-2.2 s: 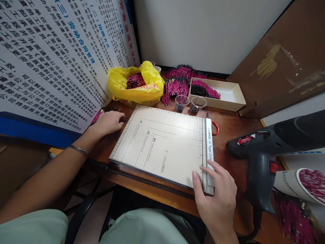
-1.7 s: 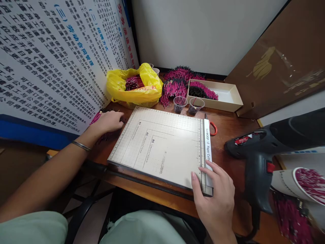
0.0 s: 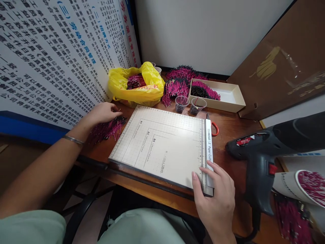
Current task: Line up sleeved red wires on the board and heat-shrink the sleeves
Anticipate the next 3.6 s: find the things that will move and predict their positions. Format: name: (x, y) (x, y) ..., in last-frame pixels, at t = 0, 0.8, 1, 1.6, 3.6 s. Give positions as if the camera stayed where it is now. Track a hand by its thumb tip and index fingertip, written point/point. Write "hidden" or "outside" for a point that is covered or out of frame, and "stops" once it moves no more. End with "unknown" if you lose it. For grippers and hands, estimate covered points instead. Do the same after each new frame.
left hand: (122, 114)/(117, 115) (117, 127)/(112, 126) (116, 126)/(113, 126) (111, 121)/(107, 124) (179, 159)/(178, 161)

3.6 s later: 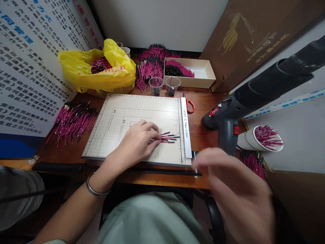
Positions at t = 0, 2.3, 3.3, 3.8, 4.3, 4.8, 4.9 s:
bunch of red wires with black sleeves: (164, 138) (161, 139) (161, 139) (161, 139) (161, 139) (168, 137) (171, 138)
left hand: (159, 139)/(159, 142) (73, 110)/(68, 116) (73, 136)/(71, 141) (152, 77)/(154, 79) (155, 128)/(155, 115) (167, 151)/(170, 132) (172, 152)/(175, 133)

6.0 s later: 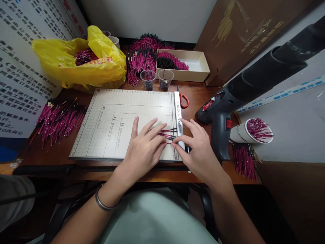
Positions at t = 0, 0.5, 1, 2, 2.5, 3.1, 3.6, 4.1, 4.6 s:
bunch of red wires with black sleeves: (166, 134) (165, 135) (165, 136) (163, 139) (161, 138) (156, 137) stops
left hand: (165, 141)/(164, 144) (162, 138)/(164, 131) (160, 135)/(161, 136) (155, 141)/(160, 132) (158, 134)/(155, 122) (162, 137)/(161, 141) (160, 137)/(160, 140) (160, 140)/(158, 140) (158, 139)/(158, 136)
right hand: (175, 142)/(173, 144) (177, 132)/(174, 129) (173, 133)/(172, 135) (176, 129)/(172, 128) (170, 132)/(168, 134) (163, 143)/(162, 140) (163, 141)/(162, 144) (163, 143)/(162, 148) (162, 141)/(160, 147)

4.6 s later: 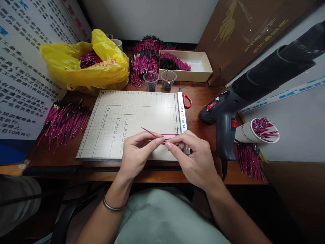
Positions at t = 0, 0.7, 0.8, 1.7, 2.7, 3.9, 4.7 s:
left hand: (163, 140)/(164, 137) (164, 136)/(162, 136) (165, 136)/(162, 135) (163, 133)/(162, 135) (139, 124)/(146, 118) (154, 142)/(155, 133) (157, 150)/(157, 134)
right hand: (168, 142)/(166, 148) (163, 139)/(163, 143) (163, 138)/(164, 143) (164, 140)/(166, 145) (173, 132)/(170, 134) (176, 129)/(174, 132) (178, 136)/(177, 138)

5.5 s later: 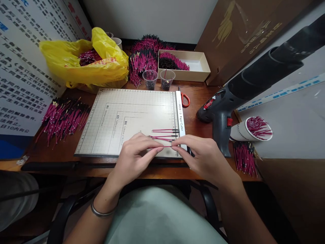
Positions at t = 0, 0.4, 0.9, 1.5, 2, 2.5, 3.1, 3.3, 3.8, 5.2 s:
left hand: (160, 146)/(164, 148) (162, 153)/(165, 157) (161, 152)/(159, 155) (150, 136)/(152, 137) (149, 137)/(149, 139) (153, 144)/(153, 147) (153, 147)/(156, 134) (153, 141)/(156, 131) (152, 140)/(154, 131) (178, 152)/(178, 131)
right hand: (174, 146)/(171, 148) (175, 152)/(170, 156) (176, 150)/(172, 154) (175, 145)/(174, 144) (173, 140)/(172, 136) (173, 145)/(171, 146) (172, 143)/(171, 140) (176, 142)/(175, 143) (176, 141)/(174, 143) (182, 140)/(179, 129)

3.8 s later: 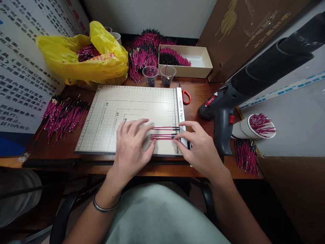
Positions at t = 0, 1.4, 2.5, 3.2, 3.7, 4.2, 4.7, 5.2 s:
small bunch of red wires with black sleeves: hidden hidden hidden hidden hidden (133, 112) (162, 122) (164, 120)
left hand: (152, 137)/(154, 128) (178, 149)/(178, 128) (161, 146)/(160, 120) (87, 115)/(82, 116) (86, 116)/(85, 123) (131, 111)/(128, 115) (158, 119)/(156, 122) (171, 136)/(164, 116)
right hand: (176, 139)/(175, 140) (182, 138)/(179, 127) (171, 131)/(171, 121) (168, 130)/(170, 122) (167, 129)/(170, 122) (177, 125)/(175, 118) (176, 118)/(173, 113) (170, 115)/(171, 120)

